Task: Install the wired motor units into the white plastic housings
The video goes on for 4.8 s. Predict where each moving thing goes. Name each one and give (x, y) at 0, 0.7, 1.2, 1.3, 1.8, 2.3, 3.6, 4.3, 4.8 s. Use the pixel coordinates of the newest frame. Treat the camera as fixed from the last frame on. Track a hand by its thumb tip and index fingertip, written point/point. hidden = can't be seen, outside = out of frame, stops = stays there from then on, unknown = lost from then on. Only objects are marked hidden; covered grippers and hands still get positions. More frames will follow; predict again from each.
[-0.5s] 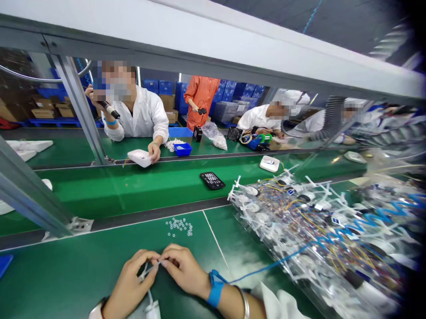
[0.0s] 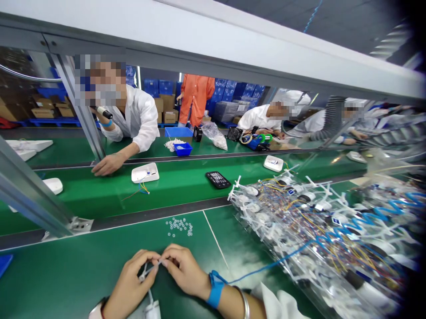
white motor unit with translucent tubing: (151, 299) (151, 298) (151, 297) (151, 297) (150, 298) (151, 298) (151, 294) (149, 283) (148, 278)
left hand: (157, 265)/(161, 259) (157, 264)/(161, 258) (157, 263)/(160, 259) (156, 264)/(161, 259) (157, 266)/(161, 259) (159, 267)/(164, 264) (156, 262)/(161, 258) (152, 258)/(154, 252) (155, 258)/(156, 248)
right hand: (163, 261)/(158, 266) (163, 262)/(161, 265) (164, 263)/(162, 263) (164, 263)/(162, 264) (163, 268)/(162, 268) (162, 274)/(163, 271) (164, 269)/(160, 263) (163, 278)/(152, 257) (163, 283)/(153, 253)

